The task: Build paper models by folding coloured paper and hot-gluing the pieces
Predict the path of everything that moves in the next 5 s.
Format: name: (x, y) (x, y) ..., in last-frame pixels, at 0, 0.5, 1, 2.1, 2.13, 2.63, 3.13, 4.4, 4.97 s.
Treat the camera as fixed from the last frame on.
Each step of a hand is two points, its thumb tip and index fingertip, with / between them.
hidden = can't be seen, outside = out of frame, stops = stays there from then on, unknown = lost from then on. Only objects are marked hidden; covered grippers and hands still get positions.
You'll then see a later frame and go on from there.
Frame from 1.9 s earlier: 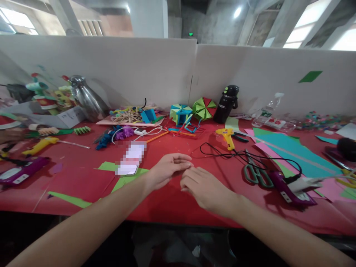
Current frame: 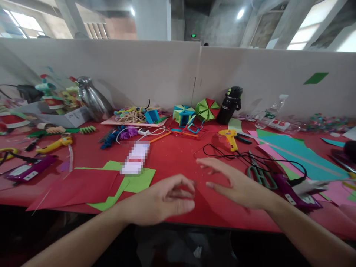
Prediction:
yellow hot glue gun: (229, 136) (229, 136) (229, 136) (229, 136) (229, 136) (229, 136) (229, 136) (234, 135) (197, 147)
folded red paper strip: hidden hidden hidden hidden hidden hidden (174, 144) (170, 149) (171, 154)
folded red paper strip: hidden hidden hidden (215, 118) (215, 119) (208, 159) (218, 137) (195, 163) (195, 163)
left hand: (194, 205)/(196, 194) (172, 160)/(200, 164) (158, 152)/(163, 152) (177, 131)/(176, 128) (179, 131)/(177, 129) (176, 137)/(176, 136) (173, 157)/(169, 152) (167, 172)/(168, 172) (170, 178)/(176, 172)
right hand: (209, 187)/(198, 164) (189, 184)/(191, 170) (219, 161)/(213, 155) (212, 131)/(211, 132) (212, 131)/(212, 131) (201, 157)/(196, 161) (211, 144)/(204, 144) (231, 135)/(236, 140) (194, 154)/(192, 155)

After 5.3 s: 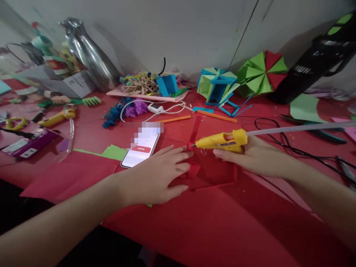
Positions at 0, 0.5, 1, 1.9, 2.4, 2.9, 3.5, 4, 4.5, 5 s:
left hand: (186, 191)/(191, 182) (189, 194)/(198, 174) (189, 194)/(193, 173) (189, 195)/(187, 178) (188, 194)/(186, 178) (187, 193)/(186, 177) (187, 193)/(186, 178) (186, 194)/(186, 178) (186, 195)/(185, 177) (186, 193)/(189, 174)
right hand: (216, 155)/(211, 148) (213, 153)/(205, 143) (211, 151)/(201, 141) (212, 151)/(202, 142) (212, 151)/(203, 143) (211, 151)/(201, 143) (211, 151)/(202, 144) (211, 152)/(200, 143) (213, 149)/(203, 141) (211, 152)/(200, 143)

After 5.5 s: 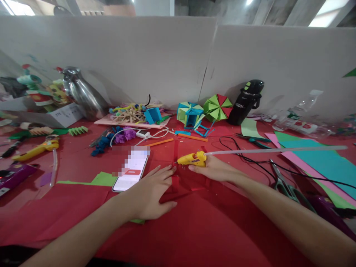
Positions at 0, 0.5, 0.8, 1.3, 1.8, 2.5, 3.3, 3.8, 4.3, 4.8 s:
yellow hot glue gun: (194, 159) (194, 159) (194, 159) (194, 159) (198, 155) (232, 153) (222, 149) (199, 150) (199, 150) (226, 148)
folded red paper strip: (175, 162) (175, 162) (176, 162) (176, 162) (176, 161) (176, 162) (175, 163) (178, 163) (186, 161) (185, 160)
folded red paper strip: (207, 182) (207, 182) (207, 182) (207, 182) (207, 182) (207, 182) (218, 182) (198, 180) (193, 184) (194, 175)
left hand: (174, 206)/(175, 188) (174, 207)/(176, 188) (174, 206)/(175, 189) (174, 206)/(174, 191) (175, 207)/(179, 186) (177, 206)/(174, 190) (175, 207)/(173, 189) (181, 199)/(178, 185) (199, 202)/(198, 177) (200, 206)/(198, 177)
right hand: (189, 168)/(181, 162) (190, 168)/(181, 162) (190, 168)/(181, 162) (190, 168)/(183, 163) (194, 163)/(187, 158) (219, 163)/(220, 160) (213, 162)/(219, 160) (193, 162)/(201, 153) (191, 160)/(200, 152) (221, 154)/(221, 158)

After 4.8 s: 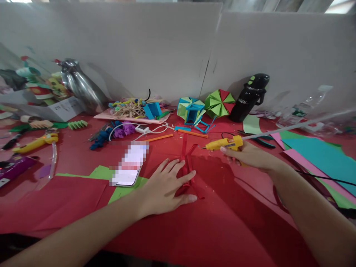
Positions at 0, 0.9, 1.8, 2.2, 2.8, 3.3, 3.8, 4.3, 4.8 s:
yellow hot glue gun: (226, 144) (209, 151) (223, 143) (220, 142) (226, 137) (230, 140) stops
folded red paper strip: (184, 156) (183, 156) (184, 155) (181, 155) (174, 154) (171, 160) (169, 171) (182, 180) (186, 178)
folded red paper strip: (191, 171) (192, 169) (191, 168) (186, 171) (178, 177) (174, 187) (174, 209) (200, 257) (203, 244)
folded orange paper strip: (197, 134) (197, 134) (197, 134) (197, 134) (197, 134) (187, 134) (170, 129) (222, 239) (195, 192)
left hand: (197, 202)/(196, 173) (197, 204)/(195, 173) (196, 204)/(195, 173) (192, 209)/(192, 174) (184, 226)/(188, 177) (181, 240)/(187, 183) (181, 257)/(188, 194) outside/(203, 206) outside/(205, 206)
right hand: (221, 150)/(221, 154) (204, 158)/(201, 157) (217, 152)/(214, 149) (218, 149)/(221, 147) (234, 149)/(241, 144) (195, 134)/(192, 134) (184, 133)/(181, 132) (228, 205)/(226, 201) (206, 180)/(203, 179)

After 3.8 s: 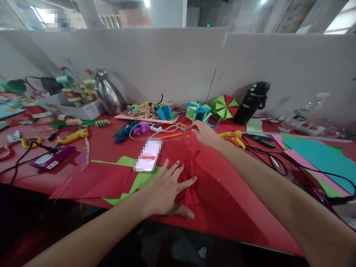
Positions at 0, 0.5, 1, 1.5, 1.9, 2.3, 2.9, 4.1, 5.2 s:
folded red paper strip: (182, 159) (193, 166) (196, 164) (195, 162) (196, 162) (195, 163) (196, 165) stops
folded red paper strip: (192, 174) (205, 186) (207, 184) (206, 182) (205, 187) (211, 187) hidden (225, 200) (230, 182)
folded orange paper strip: (184, 126) (220, 182) (203, 169) (203, 167) (203, 168) (215, 167) (216, 175) (210, 180) (234, 189)
left hand: (194, 220)/(197, 178) (211, 237)/(210, 187) (214, 237)/(211, 187) (212, 234)/(211, 187) (213, 234)/(206, 183) (213, 233)/(208, 186) (208, 232)/(204, 181) (206, 230)/(201, 184) (205, 216)/(201, 182)
right hand: (194, 130)/(191, 130) (230, 183)/(229, 182) (212, 168)/(210, 168) (212, 168)/(208, 167) (212, 170)/(206, 168) (211, 174)/(221, 178) (212, 180)/(212, 181) (212, 185)/(206, 183) (236, 191)/(224, 183)

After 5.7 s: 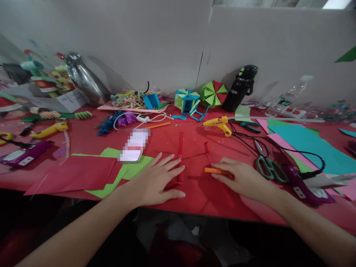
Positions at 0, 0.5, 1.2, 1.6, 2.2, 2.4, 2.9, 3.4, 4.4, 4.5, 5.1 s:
folded red paper strip: (211, 164) (212, 181) hidden hidden hidden hidden hidden (209, 168) (213, 169) (213, 170) (222, 172)
folded orange paper strip: (216, 171) (196, 163) (187, 157) (185, 156) (186, 155) (186, 155) (186, 156) (194, 155) (199, 155) stops
right hand: (216, 174)/(208, 168) (204, 167)/(197, 164) (195, 158)/(190, 157) (191, 157)/(187, 154) (192, 156)/(187, 154) (193, 157)/(188, 155) (193, 156)/(188, 158) (198, 146)/(196, 145) (211, 148)/(212, 147) (212, 149)/(214, 148) (217, 150)/(219, 149)

